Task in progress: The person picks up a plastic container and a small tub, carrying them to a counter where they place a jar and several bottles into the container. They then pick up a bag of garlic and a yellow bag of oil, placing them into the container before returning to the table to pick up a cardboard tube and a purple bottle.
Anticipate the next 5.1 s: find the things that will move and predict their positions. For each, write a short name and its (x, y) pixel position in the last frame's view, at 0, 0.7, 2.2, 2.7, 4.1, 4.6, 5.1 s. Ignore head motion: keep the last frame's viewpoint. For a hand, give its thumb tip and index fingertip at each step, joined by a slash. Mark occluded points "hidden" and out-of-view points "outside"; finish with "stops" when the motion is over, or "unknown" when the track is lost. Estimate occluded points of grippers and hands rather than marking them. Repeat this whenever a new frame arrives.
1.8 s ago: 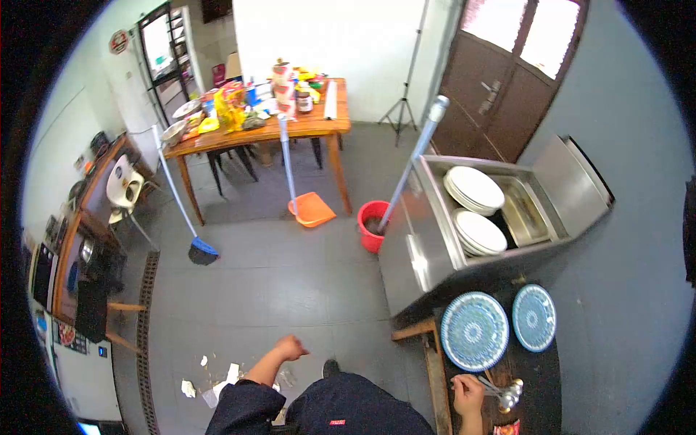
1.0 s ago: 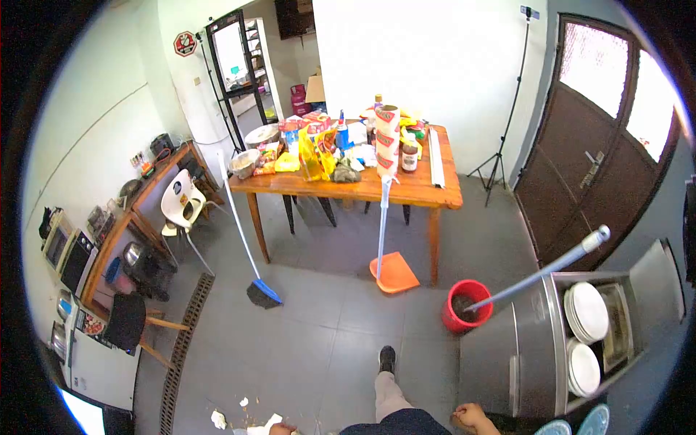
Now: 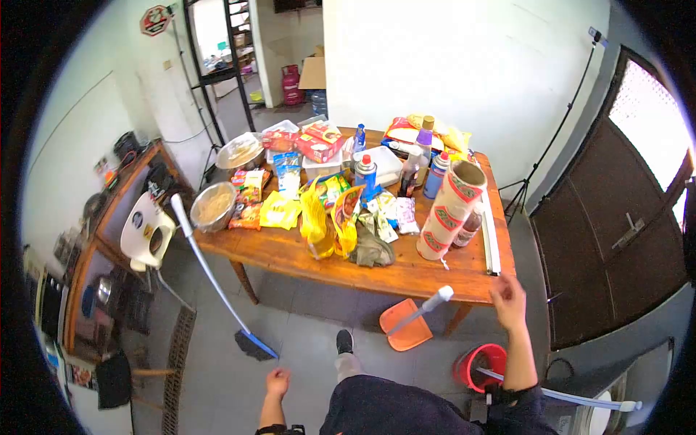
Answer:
cardboard tube with red logos: (449, 211) (449, 216) (279, 290) (243, 210) (255, 202) stops
bottle with purple label and gold cap: (423, 145) (423, 145) (423, 145) (423, 145) (423, 145) (418, 141) (421, 82)
left hand: (290, 372)/(284, 370) (304, 301)/(297, 299) (303, 306)/(258, 290) (268, 215)/(233, 212) (266, 230)/(236, 214) (244, 250)/(225, 231) (261, 240)/(266, 223)
right hand: (492, 294)/(501, 278) (450, 209)/(467, 202) (391, 230)/(400, 187) (476, 212)/(490, 199) (429, 132)/(439, 126) (421, 126)/(431, 126) (439, 67)/(445, 68)

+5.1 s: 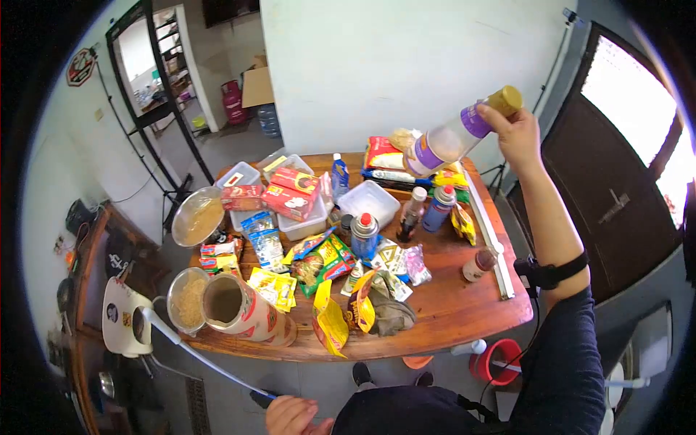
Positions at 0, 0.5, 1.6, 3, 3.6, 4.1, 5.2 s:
bottle with purple label and gold cap: (457, 135) (559, 396) hidden hidden hidden hidden hidden
left hand: (319, 424)/(314, 403) outside/(509, 400) unknown
right hand: (480, 111)/(483, 108) (578, 419)/(593, 397) unknown

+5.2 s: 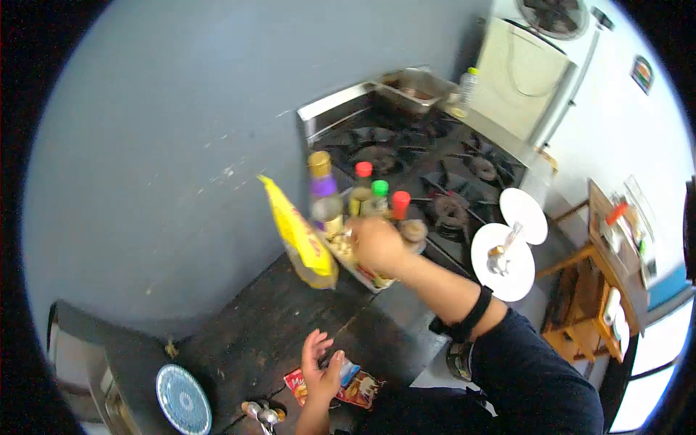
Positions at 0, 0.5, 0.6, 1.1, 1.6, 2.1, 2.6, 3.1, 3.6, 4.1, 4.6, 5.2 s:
left hand: (341, 353)/(318, 332) (456, 403)/(459, 382) (470, 414)/(475, 394) outside outside outside outside unknown
right hand: (356, 241)/(356, 234) (503, 432)/(504, 432) outside outside outside outside outside outside unknown

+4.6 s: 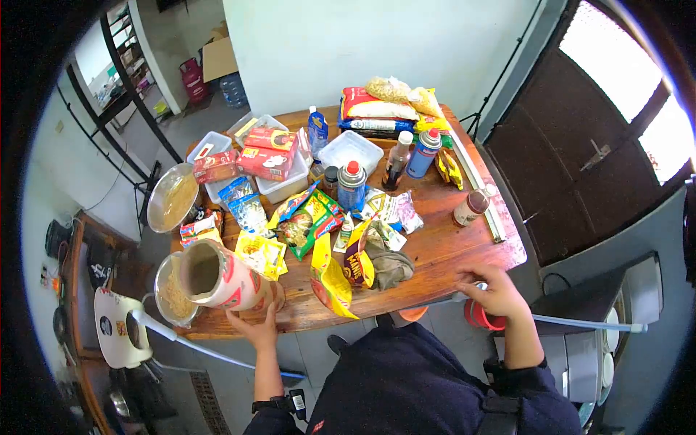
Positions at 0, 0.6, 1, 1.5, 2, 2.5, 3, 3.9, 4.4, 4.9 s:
yellow cooking oil pouch: (329, 279) (322, 290) (290, 282) (272, 299) (295, 268) (303, 269) (305, 290) (412, 394) outside outside
left hand: (270, 306)/(232, 304) (347, 293)/(332, 288) (311, 294)/(301, 289) (304, 304)/(293, 300) (311, 280)/(285, 281) (309, 295)/(302, 293) (302, 311)/(297, 305) (388, 386)/(393, 381) (515, 421)/(523, 410) (547, 431)/(552, 424)
right hand: (462, 288)/(461, 271) (510, 258)/(509, 248) (511, 252)/(509, 243) (493, 247)/(491, 241) (491, 249)/(488, 243) (494, 249)/(492, 243) (514, 259)/(513, 253) (431, 392)/(442, 391) outside outside

